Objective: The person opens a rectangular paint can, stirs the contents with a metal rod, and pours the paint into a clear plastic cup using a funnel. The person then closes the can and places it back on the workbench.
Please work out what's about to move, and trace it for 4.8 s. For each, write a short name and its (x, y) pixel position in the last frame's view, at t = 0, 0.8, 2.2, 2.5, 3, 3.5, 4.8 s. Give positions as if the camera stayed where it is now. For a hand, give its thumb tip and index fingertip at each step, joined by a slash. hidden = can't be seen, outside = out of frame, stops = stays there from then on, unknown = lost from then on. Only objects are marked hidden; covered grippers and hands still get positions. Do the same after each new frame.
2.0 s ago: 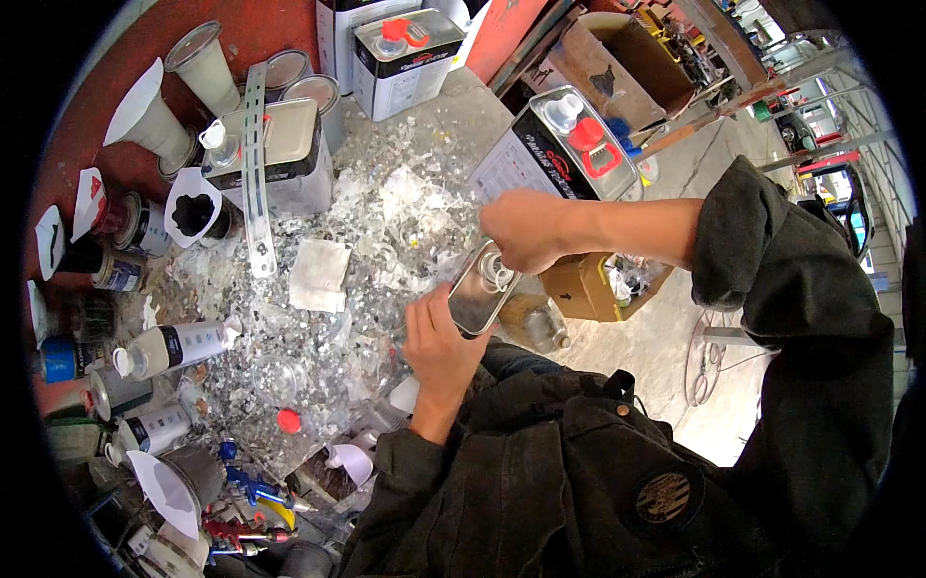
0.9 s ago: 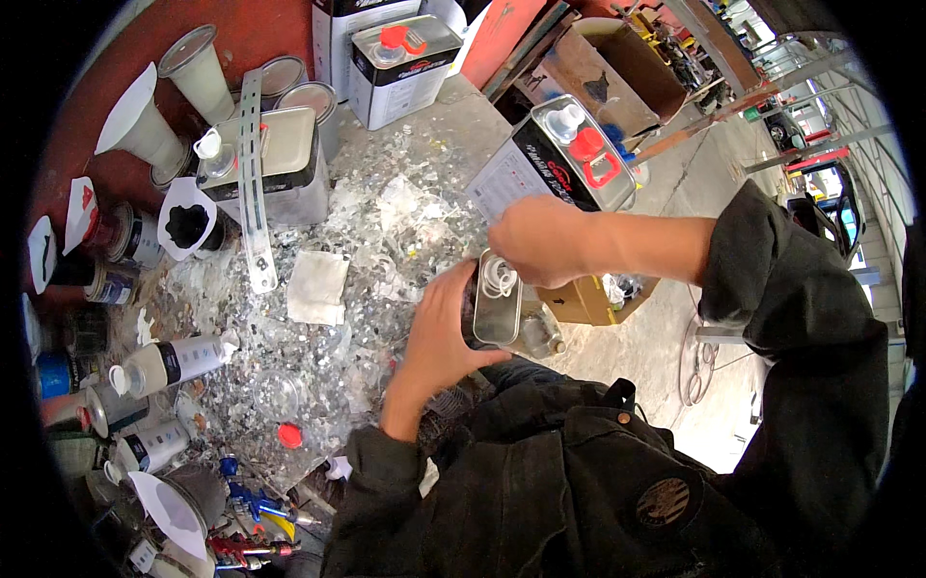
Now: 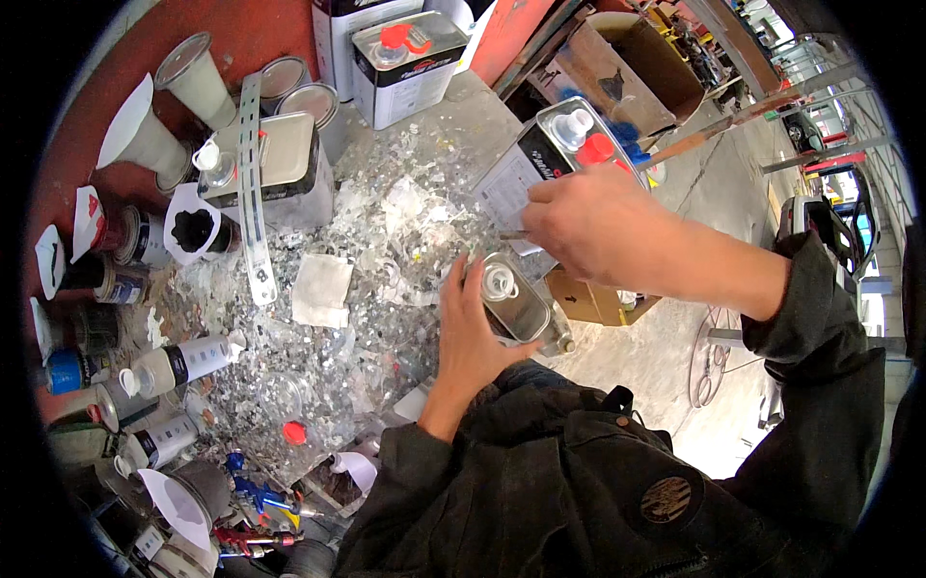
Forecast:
small flat metal blade: (512, 234) (502, 272) hidden hidden hidden hidden (518, 283)
white plastic pull-ring seal: (498, 280) (475, 293) (494, 282) (497, 279) (497, 276) (500, 275) (502, 284)
left hand: (522, 334)/(466, 268) (491, 295)/(474, 312) (490, 295)/(483, 308) (495, 293)/(486, 305) (496, 291)/(486, 301) (500, 291)/(491, 301) (498, 302)/(480, 300)
right hand: (540, 249)/(534, 238) (529, 287)/(531, 276) (536, 293)/(537, 286) (538, 296)/(538, 288) (538, 290)/(533, 279) (542, 293)/(535, 279) (524, 283)/(537, 280)

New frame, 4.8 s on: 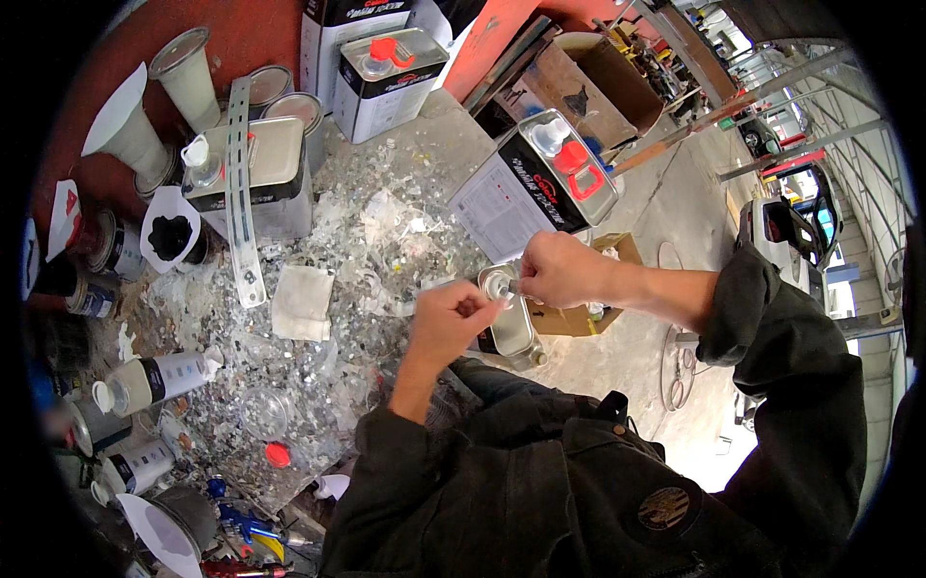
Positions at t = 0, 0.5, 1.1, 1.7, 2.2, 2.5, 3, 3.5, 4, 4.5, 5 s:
small rectangular Bonanza metal can: (506, 315) (501, 314) (507, 299) (512, 298) (454, 275) (450, 276) (447, 277) (440, 275) (443, 275) (452, 273) (452, 274)
small flat metal blade: (515, 286) hidden hidden (548, 280) (495, 251) (467, 260) hidden hidden hidden hidden hidden
white plastic pull-ring seal: (498, 288) (491, 296) (497, 301) (494, 302) (434, 285) (437, 284) (442, 281) (442, 278) stops
left hand: (495, 305)/(477, 303) (489, 334)/(500, 276) (518, 312)/(493, 332) (495, 309)/(497, 321) (438, 298)/(439, 305) (438, 303)/(440, 310) (443, 297)/(444, 305) (444, 296)/(444, 304) stops
right hand: (522, 285)/(533, 284) (523, 297)/(531, 289) (559, 298)/(553, 285) (554, 289)/(549, 295) (507, 261)/(505, 264) (496, 270)/(496, 261) (492, 279)/(487, 265) (485, 282)/(481, 272) (477, 275)/(480, 258) (488, 269)/(494, 258) (499, 286)/(492, 273)

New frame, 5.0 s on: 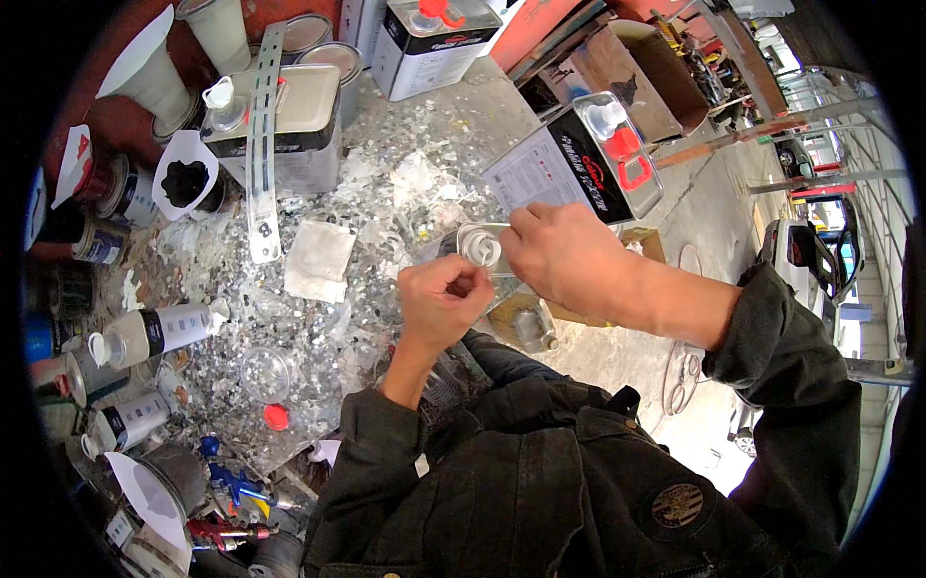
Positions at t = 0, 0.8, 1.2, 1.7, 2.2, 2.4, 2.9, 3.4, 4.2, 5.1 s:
small rectangular Bonanza metal can: (485, 249) (480, 249) (490, 252) (481, 248) (486, 263) (496, 258) (505, 247) (504, 251) stops
small flat metal blade: hidden hidden (496, 236) hidden hidden hidden (530, 247) (525, 250) (515, 254) (515, 258)
white plastic pull-ring seal: (482, 251) (481, 251) (482, 250) (494, 258) (494, 258) (494, 258) (498, 264) stops
left hand: (480, 274)/(475, 281) (482, 271)/(478, 275) (483, 273)/(478, 277) (478, 281)/(459, 258) (509, 276)/(471, 238) (512, 286)/(466, 266) (506, 278)/(488, 294) (488, 286)/(482, 303) (500, 280)/(492, 291) (500, 280)/(490, 293)
right hand: (534, 267)/(528, 252) (520, 260)/(521, 240) (514, 241)/(524, 229) (514, 239)/(524, 238) (523, 259)/(525, 245) (541, 262)/(546, 250) (545, 258)/(549, 252) (539, 283)/(544, 273) (537, 263)/(546, 258) (533, 261)/(540, 266)

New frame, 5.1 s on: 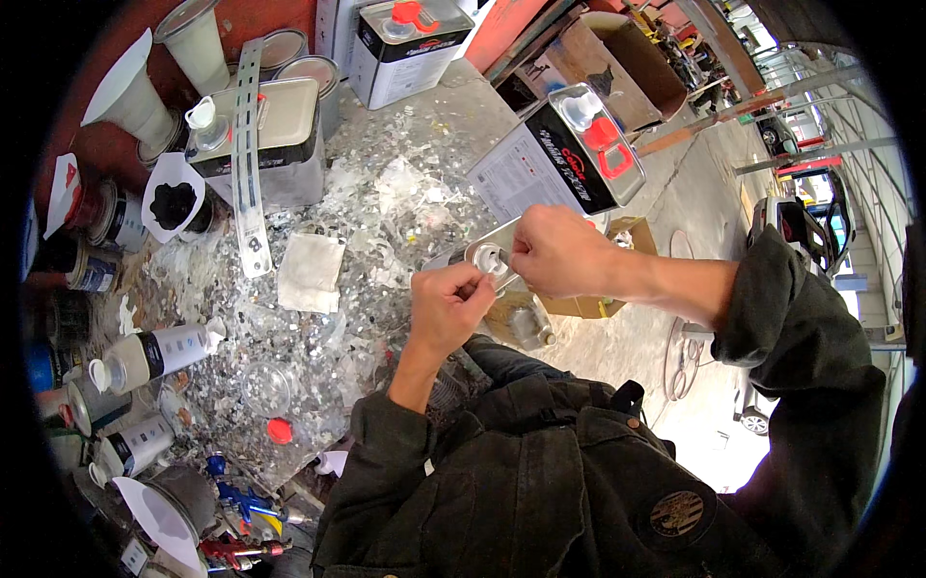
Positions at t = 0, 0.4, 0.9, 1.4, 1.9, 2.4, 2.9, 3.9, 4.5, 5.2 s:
small rectangular Bonanza metal can: (492, 254) (496, 254) (496, 251) (498, 252) (498, 252) (498, 252) (498, 252) (498, 252) (490, 243) (466, 282)
clear plastic cup: (269, 384) (269, 384) (269, 384) (269, 384) hidden hidden hidden hidden hidden (287, 363)
small flat metal blade: (503, 254) (507, 256) (538, 265) (637, 301) (621, 306) (625, 297) hidden hidden hidden hidden
left hand: (490, 277)/(482, 291) (490, 277)/(482, 290) (480, 275)/(478, 286) (539, 350)/(533, 351) (540, 327)/(531, 324) (532, 330)/(529, 324) (454, 411)/(449, 399) (455, 432)/(441, 416) (380, 456)/(353, 457) (319, 363)/(264, 356)
right hand: (521, 257)/(529, 261) (528, 258)/(535, 262) (526, 257)/(542, 272) (626, 278)/(623, 290) (619, 290)/(615, 298) (622, 279)/(615, 284) (530, 268)/(526, 263) (567, 264)/(567, 244) (482, 262)/(473, 221) (476, 283)/(489, 240)

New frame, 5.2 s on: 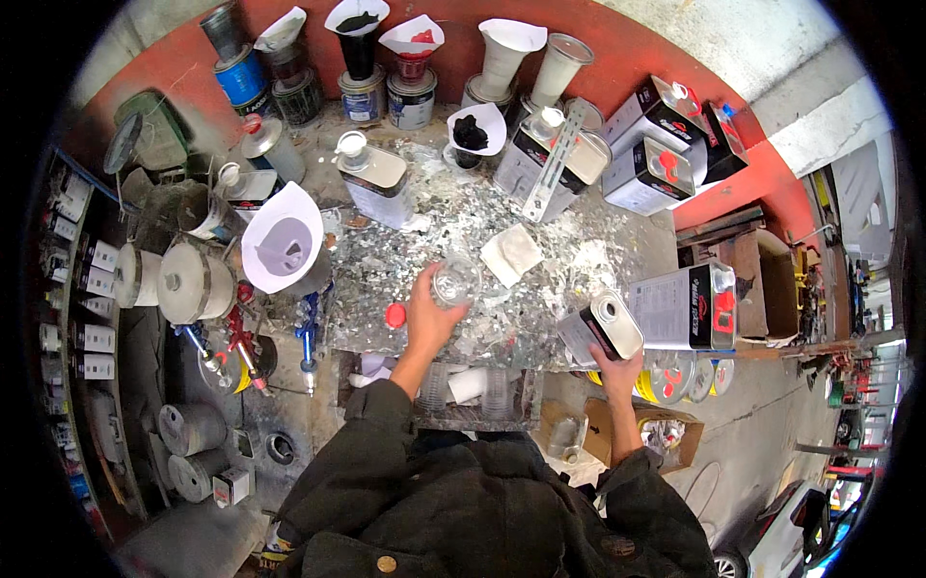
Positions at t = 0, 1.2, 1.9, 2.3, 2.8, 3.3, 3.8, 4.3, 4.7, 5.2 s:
small rectangular Bonanza metal can: (603, 329) (671, 342) (661, 343) (659, 345) (658, 345) (680, 342) (780, 273) (794, 277) stops
clear plastic cup: (453, 283) (635, 205) (621, 200) (615, 197) (609, 195) (610, 203) (685, 227) (707, 234) stops
left hand: (467, 304)/(437, 267) (562, 231)/(564, 122) (555, 225)/(560, 120) (551, 226)/(556, 120) (546, 225)/(552, 122) (552, 235)/(557, 129) (616, 250)/(639, 156) (641, 251)/(665, 164) stops
right hand: (593, 347)/(618, 329) (644, 355)/(674, 317) (638, 355)/(667, 320) (634, 358)/(664, 322) (632, 359)/(662, 322) (654, 356)/(684, 309) (759, 300)/(781, 213) (774, 297)/(787, 212) (782, 297)/(793, 197) (788, 302)/(796, 199)

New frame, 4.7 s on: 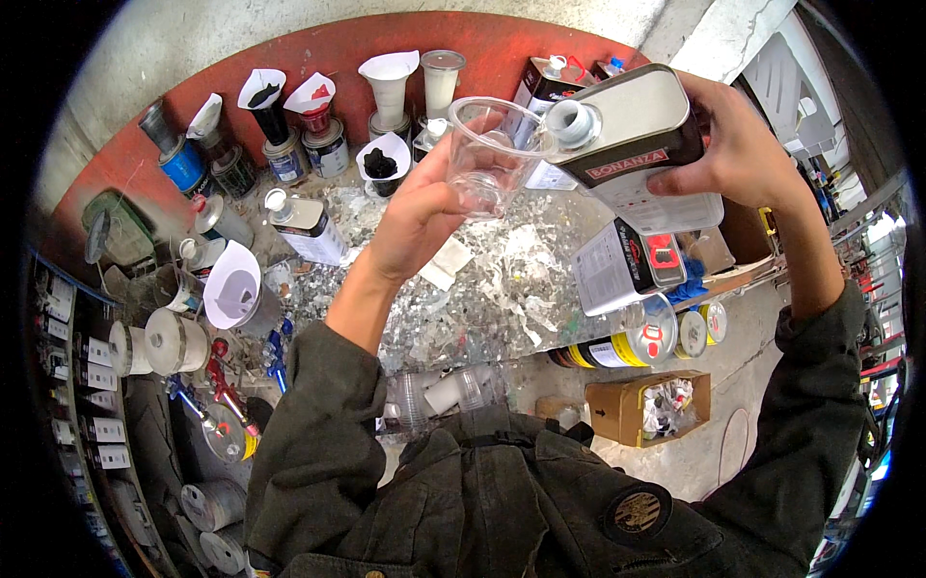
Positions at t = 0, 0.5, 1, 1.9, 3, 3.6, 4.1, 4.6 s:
small rectangular Bonanza metal can: (635, 150) (643, 150) (647, 147) (651, 148) (635, 156) (608, 221) (537, 302) (546, 299)
clear plastic cup: (493, 153) (497, 155) (499, 154) (498, 154) (487, 149) (362, 203) (192, 335) (181, 318)
left hand: (469, 200)/(498, 122) (469, 196)/(503, 121) (472, 200)/(507, 121) (469, 196)/(506, 116) (464, 196)/(499, 110) (370, 260)/(352, 171) (213, 354)/(175, 322) (205, 334)/(178, 290)
right hand: (662, 190)/(636, 94) (671, 192)/(639, 94) (674, 189)/(647, 92) (677, 189)/(651, 88) (660, 196)/(644, 108) (616, 250)/(617, 172) (548, 323)/(546, 277) (553, 322)/(556, 277)

